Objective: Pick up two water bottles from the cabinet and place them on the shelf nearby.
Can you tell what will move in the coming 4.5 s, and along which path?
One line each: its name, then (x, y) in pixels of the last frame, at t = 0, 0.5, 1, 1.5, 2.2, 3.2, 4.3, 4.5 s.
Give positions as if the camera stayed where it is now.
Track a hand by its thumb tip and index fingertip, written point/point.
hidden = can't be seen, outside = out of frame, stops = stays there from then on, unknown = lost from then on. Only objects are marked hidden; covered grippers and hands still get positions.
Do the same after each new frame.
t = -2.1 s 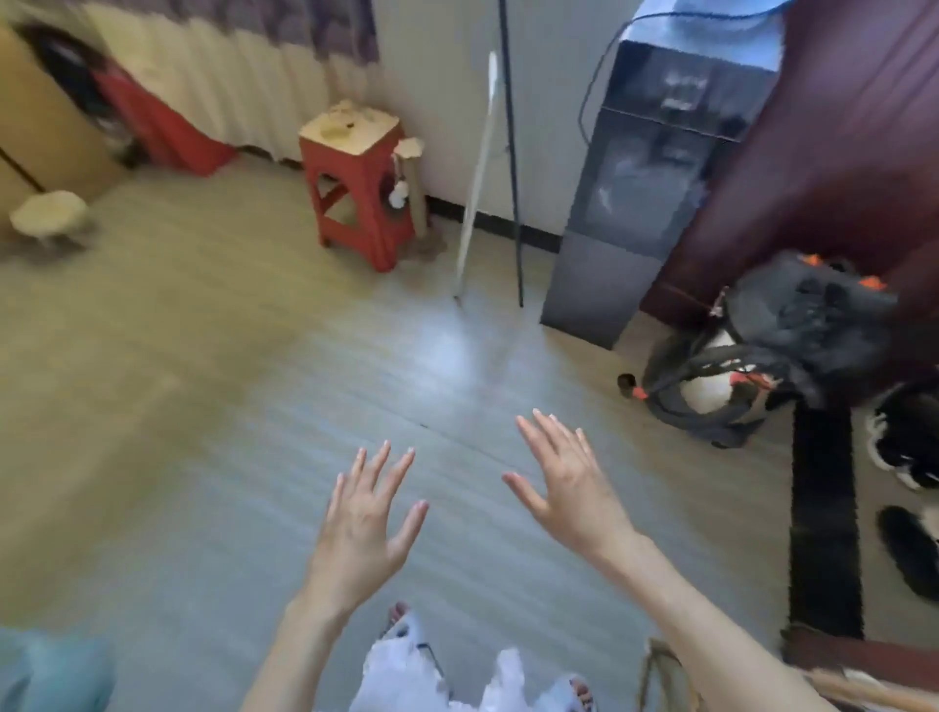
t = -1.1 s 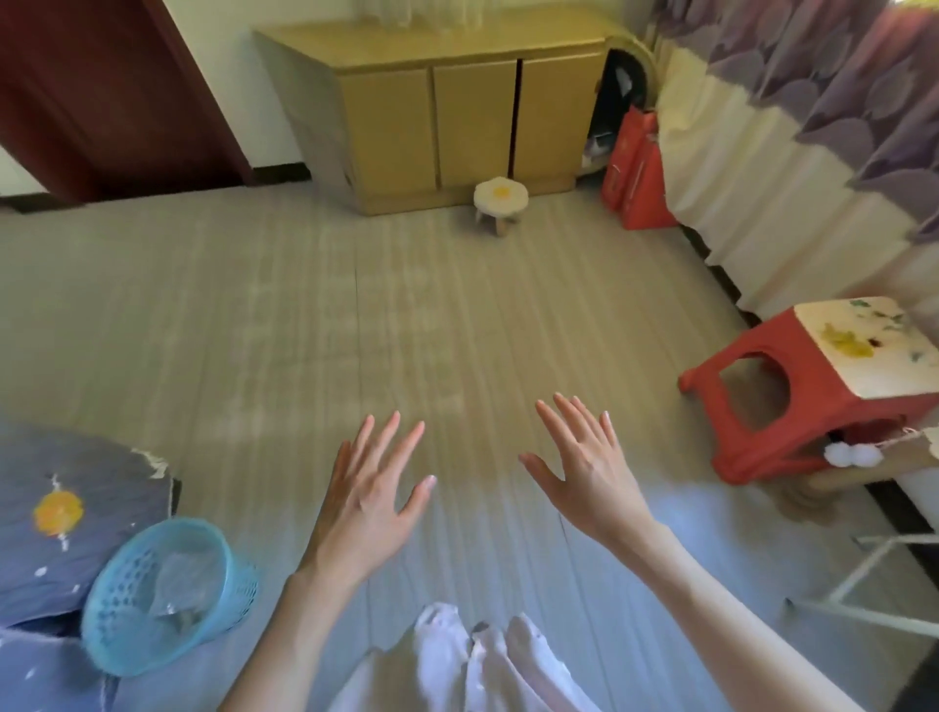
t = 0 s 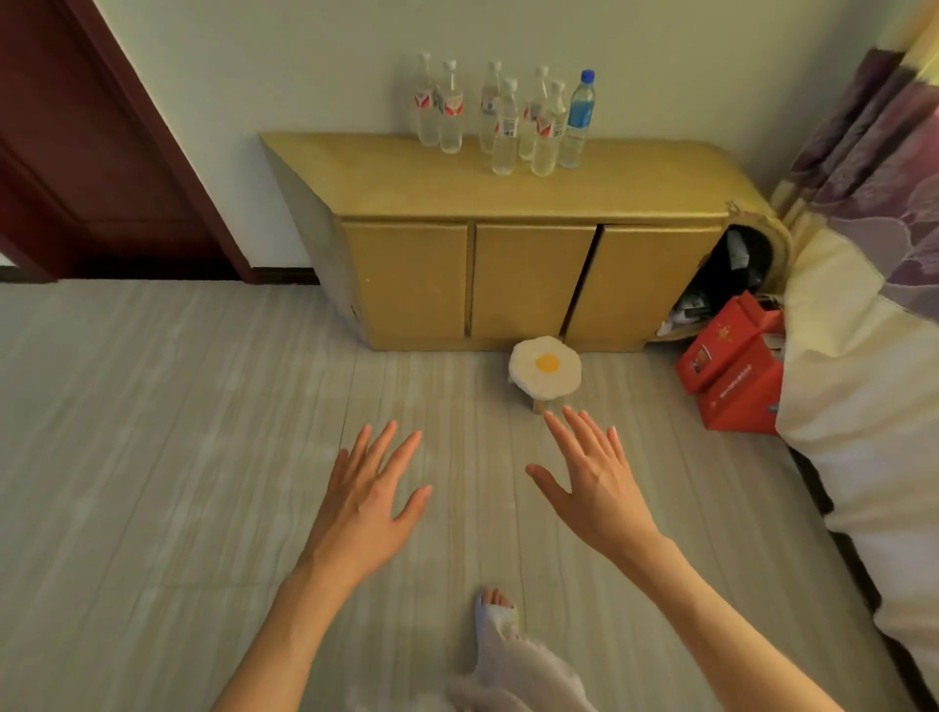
clear water bottle with white cap: (505, 129) (505, 129) (505, 129) (505, 129) (504, 131) (488, 315) outside hidden
clear water bottle with white cap: (547, 131) (547, 131) (547, 131) (547, 131) (552, 136) (438, 400) hidden hidden
left hand: (422, 488)/(411, 422) (428, 258)/(421, 239) (444, 139)/(443, 137) (503, 78)/(510, 52) (506, 98)/(515, 90) (476, 274)/(496, 270) unknown
right hand: (529, 461)/(549, 402) (494, 254)/(510, 232) (502, 163)/(518, 148) (554, 88)/(566, 70) (555, 108)/(565, 100) (437, 350)/(453, 370) unknown

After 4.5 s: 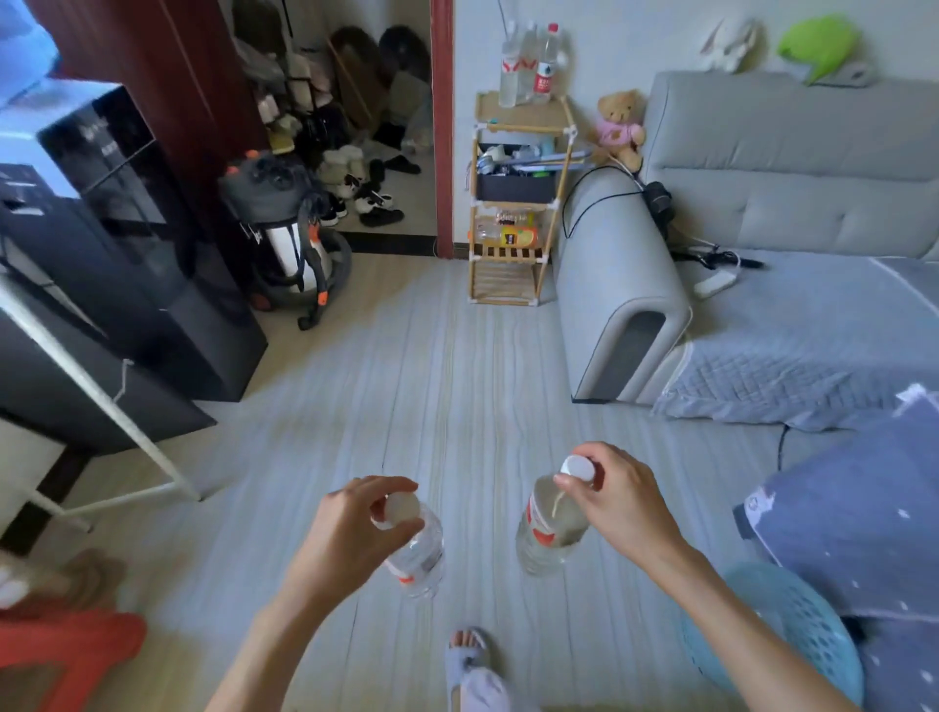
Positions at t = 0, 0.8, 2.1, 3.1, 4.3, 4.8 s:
clear water bottle with white cap: (414, 548) (470, 187) (529, 52) stops
clear water bottle with white cap: (553, 520) (544, 199) (553, 56) stops
left hand: (419, 525)/(419, 488) (476, 160)/(479, 146) (536, 29)/(537, 22) (533, 28)/(541, 26) (538, 34)/(542, 27) (540, 35)/(539, 26)
right hand: (557, 473)/(570, 460) (548, 161)/(557, 159) (554, 25)/(561, 26) (555, 36)/(549, 31) (552, 35)/(555, 34) (553, 35)/(562, 34)

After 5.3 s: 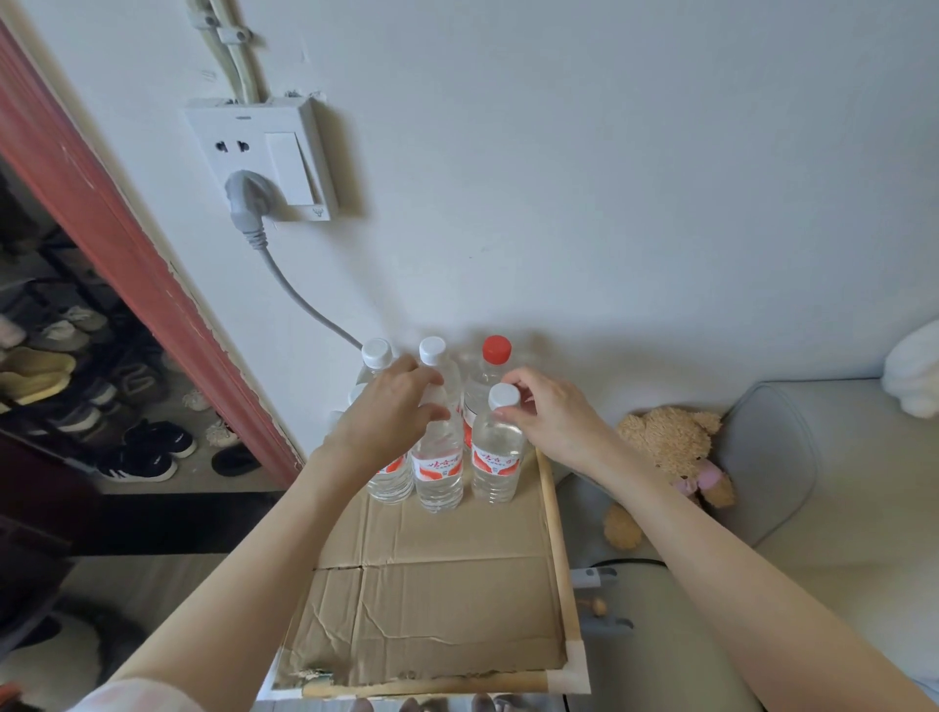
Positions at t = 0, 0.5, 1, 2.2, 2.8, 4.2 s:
left hand: (446, 404)/(441, 375) (446, 410)/(445, 371) (426, 409)/(437, 375) (430, 525)/(429, 463) (370, 511)/(369, 437) unknown
right hand: (493, 410)/(501, 388) (487, 409)/(479, 379) (480, 454)/(495, 394) (473, 466)/(495, 436) (475, 471)/(487, 438) outside

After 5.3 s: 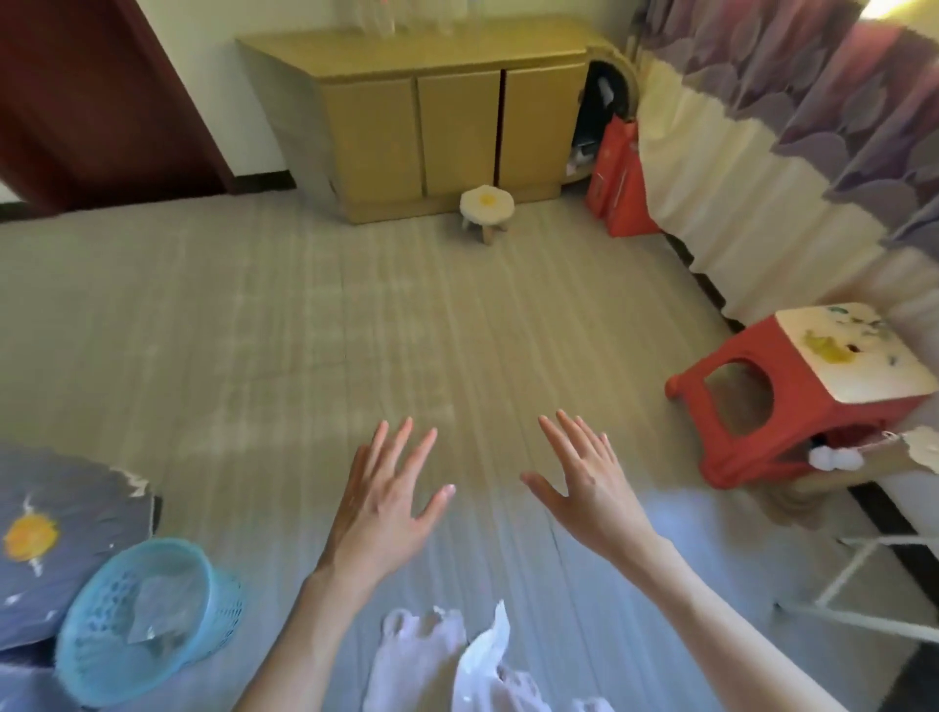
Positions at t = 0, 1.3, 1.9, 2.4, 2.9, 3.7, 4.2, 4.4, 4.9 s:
clear water bottle with white cap: hidden outside outside outside outside (403, 0) (445, 22) (449, 57) (456, 181)
clear water bottle with white cap: hidden outside outside outside outside outside (458, 49) (444, 85) (401, 203)
left hand: (454, 485)/(431, 427) (402, 30)/(389, 33) outside outside outside outside outside (440, 15)/(452, 7) (446, 131)/(460, 133)
right hand: (526, 471)/(543, 415) (444, 45)/(450, 30) outside outside outside outside outside (439, 25)/(451, 23) (401, 138)/(416, 145)

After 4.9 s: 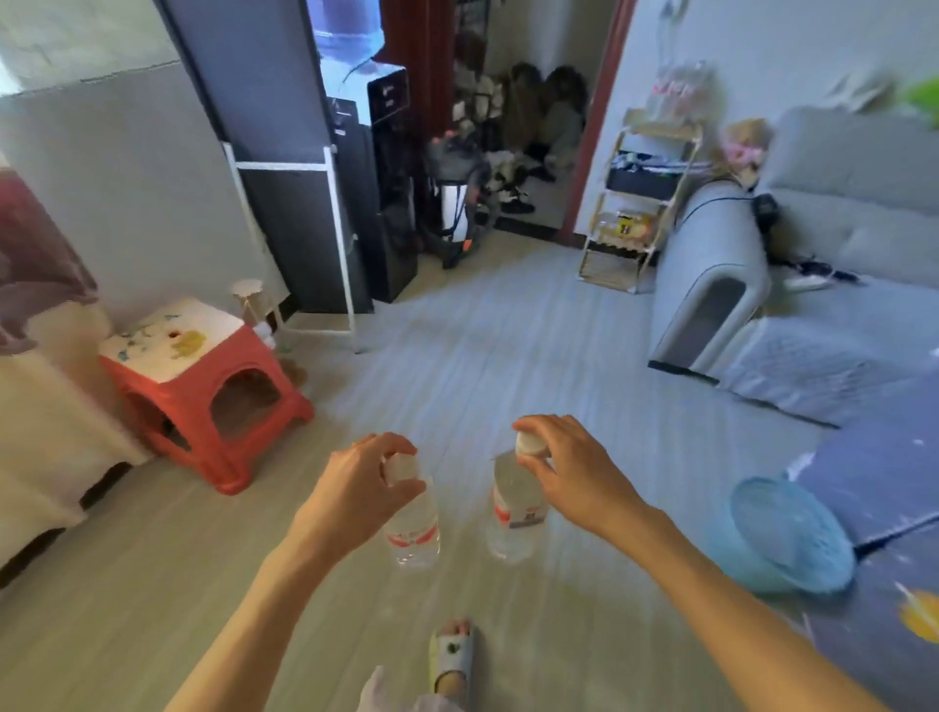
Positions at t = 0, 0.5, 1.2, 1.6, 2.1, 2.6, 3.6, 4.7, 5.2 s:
clear water bottle with white cap: (411, 517) (514, 298) (571, 172) (589, 134) (620, 110) (648, 87) (656, 92) stops
clear water bottle with white cap: (518, 501) (588, 310) (621, 184) (628, 145) (657, 116) (673, 94) stops
left hand: (421, 482)/(414, 449) (528, 259)/(529, 243) (585, 138)/(586, 127) (606, 99)/(606, 94) (635, 78)/(634, 74) (660, 58)/(659, 55) (665, 64)/(670, 59) stops
right hand: (522, 443)/(510, 415) (603, 256)/(599, 242) (632, 145)/(635, 138) (639, 109)/(642, 104) (667, 80)/(669, 77) (682, 64)/(683, 60) stops

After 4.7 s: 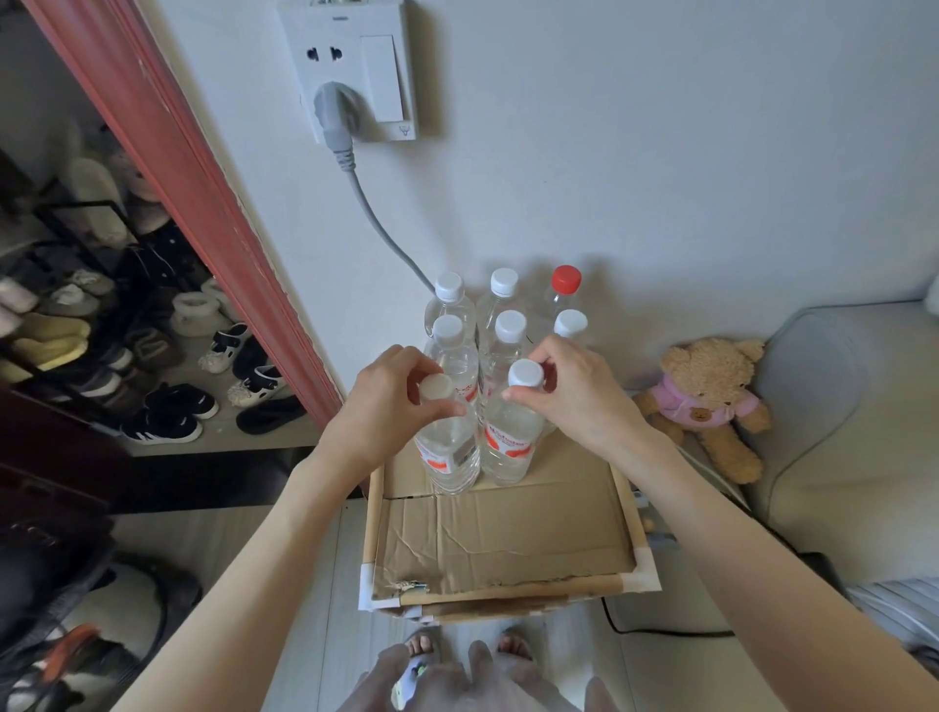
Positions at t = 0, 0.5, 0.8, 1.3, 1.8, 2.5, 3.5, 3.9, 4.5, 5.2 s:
left hand: (465, 406)/(442, 374) (453, 411)/(451, 375) (470, 405)/(445, 374) (476, 405)/(447, 378) (462, 408)/(455, 375) (459, 393)/(457, 359) (462, 465)/(434, 439) (458, 461)/(438, 439) (459, 491)/(426, 429) outside
right hand: (501, 393)/(532, 372) (515, 394)/(511, 364) (505, 394)/(538, 370) (519, 404)/(521, 371) (512, 404)/(513, 367) (508, 387)/(511, 366) (497, 460)/(519, 425) (496, 461)/(516, 429) (512, 497)/(543, 455) outside

